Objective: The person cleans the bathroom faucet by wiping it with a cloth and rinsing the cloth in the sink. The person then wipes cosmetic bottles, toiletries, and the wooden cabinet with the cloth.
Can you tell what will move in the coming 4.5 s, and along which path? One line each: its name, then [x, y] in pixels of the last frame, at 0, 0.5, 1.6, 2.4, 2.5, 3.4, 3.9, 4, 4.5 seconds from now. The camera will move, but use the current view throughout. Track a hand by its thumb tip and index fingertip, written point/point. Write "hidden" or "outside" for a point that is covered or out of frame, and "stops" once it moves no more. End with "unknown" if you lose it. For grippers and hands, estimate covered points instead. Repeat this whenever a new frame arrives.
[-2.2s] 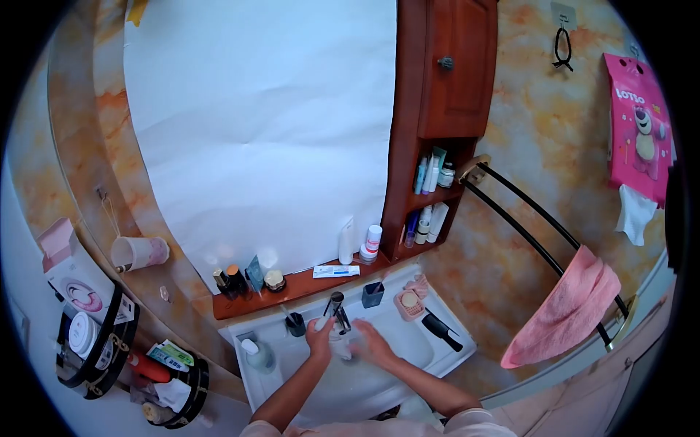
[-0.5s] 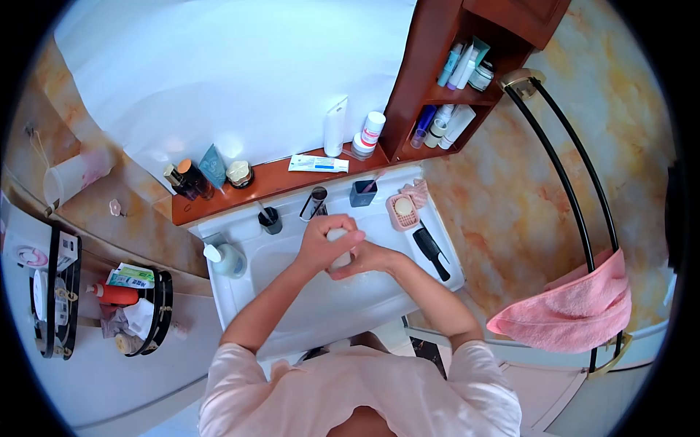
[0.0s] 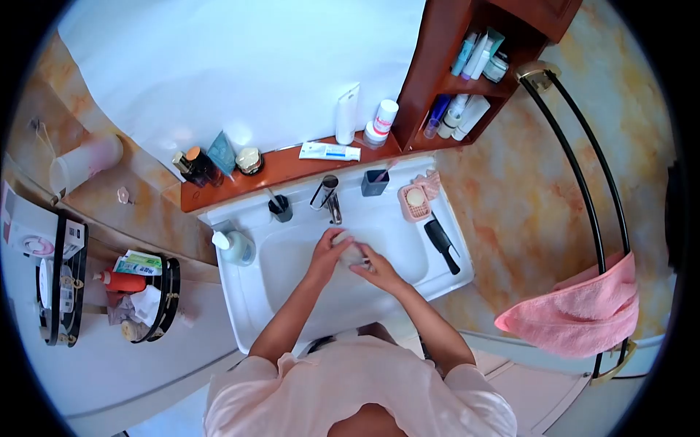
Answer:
white cloth: [350, 251] [379, 309] [377, 275] [476, 83] [482, 12] [466, 118] [484, 106] [488, 102] [489, 103]
left hand: [349, 238]/[346, 232] [370, 312]/[375, 287] [341, 283]/[322, 248] [366, 228]/[361, 188] [366, 230]/[363, 201] [396, 142]/[396, 117] [452, 65]/[446, 29] [453, 72]/[461, 42] [446, 76]/[446, 38]
right hand: [354, 263]/[357, 247] [391, 308]/[394, 298] [407, 268]/[409, 264] [488, 103]/[496, 63] [494, 24]/outside [473, 132]/[476, 109] [492, 105]/[489, 85] [495, 104]/[495, 85] [500, 92]/[499, 76]

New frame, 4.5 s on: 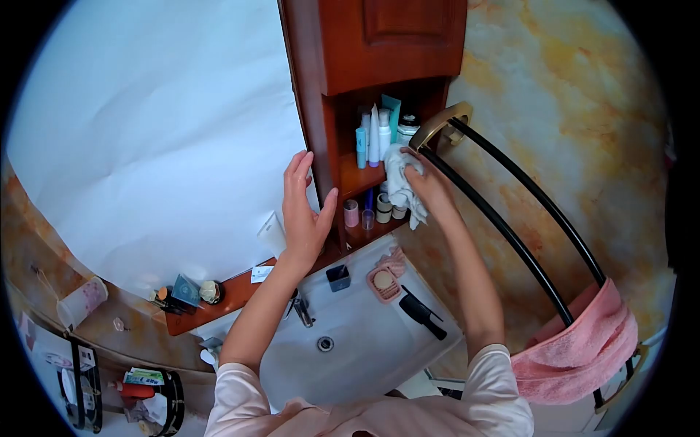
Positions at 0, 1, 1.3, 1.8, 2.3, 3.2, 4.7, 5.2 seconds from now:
white cloth: [402, 184] [378, 194] [412, 179] [386, 191] [403, 189] [400, 191] [403, 196] [421, 214]
slim white tube with purple cap: [373, 137] [373, 137] [373, 137] [373, 137] [376, 142] [381, 152] hidden hidden
small light blue tube: [360, 147] [360, 147] [360, 147] [360, 147] [360, 147] [360, 147] [381, 171] [370, 167]
left hand: [331, 191]/[313, 155] [337, 202]/[326, 171] [337, 202]/[326, 169] [361, 210]/[363, 201] [355, 155]/[352, 150] [360, 139]/[362, 136] [366, 166]/[372, 164] [357, 150]/[358, 148]
right hand: [409, 167]/[406, 148] [392, 193]/[381, 172] [419, 173]/[416, 154] [394, 184]/[385, 168] [407, 177]/[401, 160] [404, 180]/[398, 165] [407, 185]/[402, 167] [427, 202]/[424, 185]

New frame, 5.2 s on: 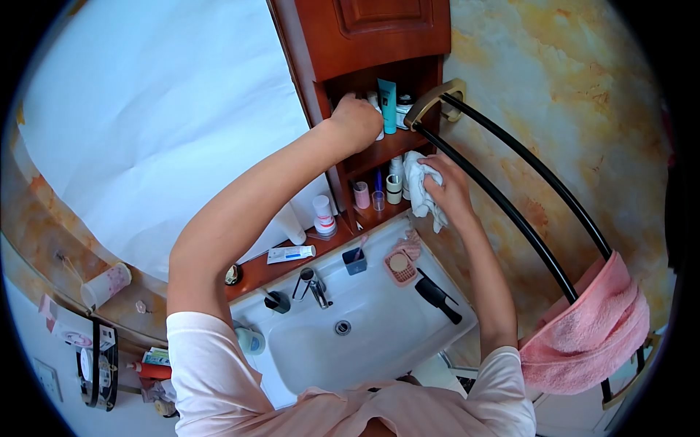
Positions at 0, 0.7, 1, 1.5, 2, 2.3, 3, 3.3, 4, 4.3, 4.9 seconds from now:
white cloth: [422, 190] [424, 193] [419, 192] [423, 194] [385, 237] [391, 264] [393, 313] [411, 309] [417, 288] [389, 183] [386, 147]
white pump bottle: [375, 111] [375, 111] [375, 111] [390, 126] [368, 215] [364, 267] [364, 295] [340, 305] [333, 288] [310, 276] [312, 263]
small light blue tube: [369, 146] [351, 140] [343, 138] [343, 138] [343, 138] [343, 138] hidden hidden hidden hidden hidden
left hand: [356, 132]/[358, 129] [361, 118]/[360, 118] [372, 105]/[377, 94] [388, 116]/[387, 108] [371, 223]/[370, 212] [370, 272]/[371, 261] [361, 291]/[364, 281] [323, 285]/[342, 278] [317, 262]/[339, 268] [290, 251]/[313, 254] [293, 240]/[315, 232]
right hand: [427, 178]/[424, 162] [429, 182]/[425, 165] [426, 184]/[419, 169] [432, 188]/[429, 170] [383, 238]/[391, 214] [387, 261]/[390, 253] [399, 291]/[393, 287] [422, 298]/[412, 299] [423, 267]/[415, 268] [389, 156]/[387, 144] [361, 127]/[370, 117]

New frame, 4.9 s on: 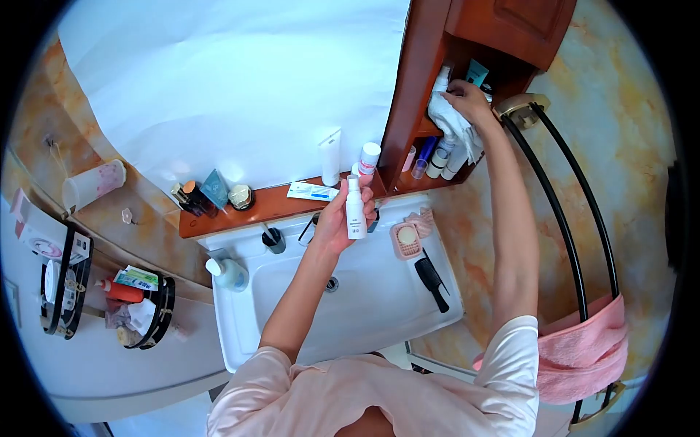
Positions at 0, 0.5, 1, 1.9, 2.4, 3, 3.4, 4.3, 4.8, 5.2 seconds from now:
white cloth: [454, 122] [453, 130] [391, 269] [373, 299] [365, 295] [382, 308] [424, 287] [406, 283] [400, 291] [410, 290]
white pump bottle: [355, 210] [360, 212] [372, 231] [362, 246] [358, 244] [359, 242] [361, 241] [371, 248] [383, 253] [384, 259]
white pump bottle with clear cap: [442, 80] [460, 86] [399, 228] [383, 251] [379, 246] [379, 245] [380, 246] [392, 251] [404, 255] [407, 256]
left hand: [342, 179]/[370, 178] [346, 182]/[372, 183] [394, 227]/[391, 213] [375, 230]/[393, 226] [370, 233]/[390, 227] [381, 239]/[385, 233] [382, 241]/[387, 233] [392, 245]/[400, 237] [407, 261]/[408, 243] [404, 235]/[412, 252]
right hand: [439, 94]/[446, 89] [447, 101]/[458, 96] [393, 247]/[408, 233] [380, 278]/[391, 265] [375, 272]/[381, 259] [391, 275]/[373, 269] [450, 286]/[441, 271] [422, 266]/[412, 257] [401, 280]/[412, 264] [405, 283]/[419, 266]

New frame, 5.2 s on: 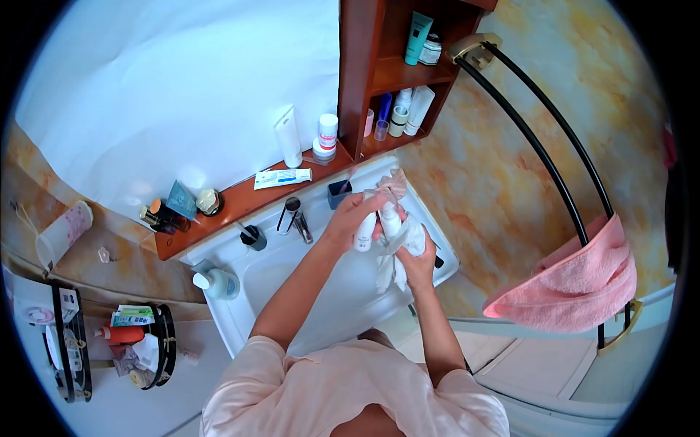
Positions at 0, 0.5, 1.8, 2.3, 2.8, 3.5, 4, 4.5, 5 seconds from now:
white cloth: [400, 251] [394, 245] [403, 85] [436, 84] [437, 81] [430, 87] [432, 85] [421, 97] [420, 87]
white pump bottle: [366, 226] [365, 216] [364, 122] [414, 44] [403, 36] [392, 44] stops
white pump bottle with clear cap: [389, 217] [388, 208] [391, 105] [423, 34] [413, 32] [408, 42] stops
left hand: [381, 197]/[394, 212] [382, 188]/[393, 199] [402, 118]/[392, 97] [432, 43]/[417, 32] [432, 42]/[403, 22] [401, 61]/[384, 28] [416, 99]/[415, 64] [411, 79]/[400, 54] [421, 37]/[394, 14]
right hand: [394, 245]/[403, 225] [394, 233]/[400, 213] [409, 99]/[407, 77] [441, 90]/[445, 66] [441, 91]/[444, 62] [434, 98]/[439, 75] [437, 97]/[440, 73] [422, 104]/[426, 78] [428, 104]/[430, 75]

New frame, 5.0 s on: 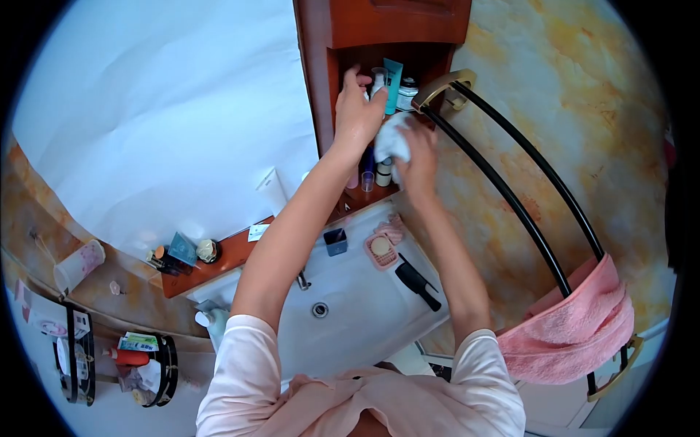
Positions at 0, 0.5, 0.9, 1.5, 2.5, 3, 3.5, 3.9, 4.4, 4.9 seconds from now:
white cloth: [392, 140] [399, 144] [400, 218] [387, 169] [391, 198] [427, 180] [374, 253] [369, 266] [363, 262] [350, 261]
slim white tube with purple cap: [362, 115] [375, 118] [352, 139] hidden [371, 142] [364, 136] stops
small jar with black lid: [407, 95] [407, 95] [407, 95] [407, 95] [407, 95] [407, 95] [407, 95] [405, 95] [404, 96] [425, 147]
left hand: [383, 91]/[357, 68] [379, 121]/[375, 95] [354, 184]/[350, 159] [359, 150]/[368, 128] [360, 170]/[377, 141] [389, 201]/[384, 167] [357, 245]/[375, 237] [358, 261]/[368, 255] [352, 258]/[363, 251] [339, 259]/[348, 252]
right hand: [402, 156]/[401, 127] [407, 154]/[408, 128] [403, 216]/[406, 197] [385, 160]/[380, 137] [389, 187]/[383, 168] [430, 176]/[431, 156] [411, 129]/[421, 114] [402, 102]/[410, 76] [398, 106]/[421, 75] [409, 156]/[439, 129]

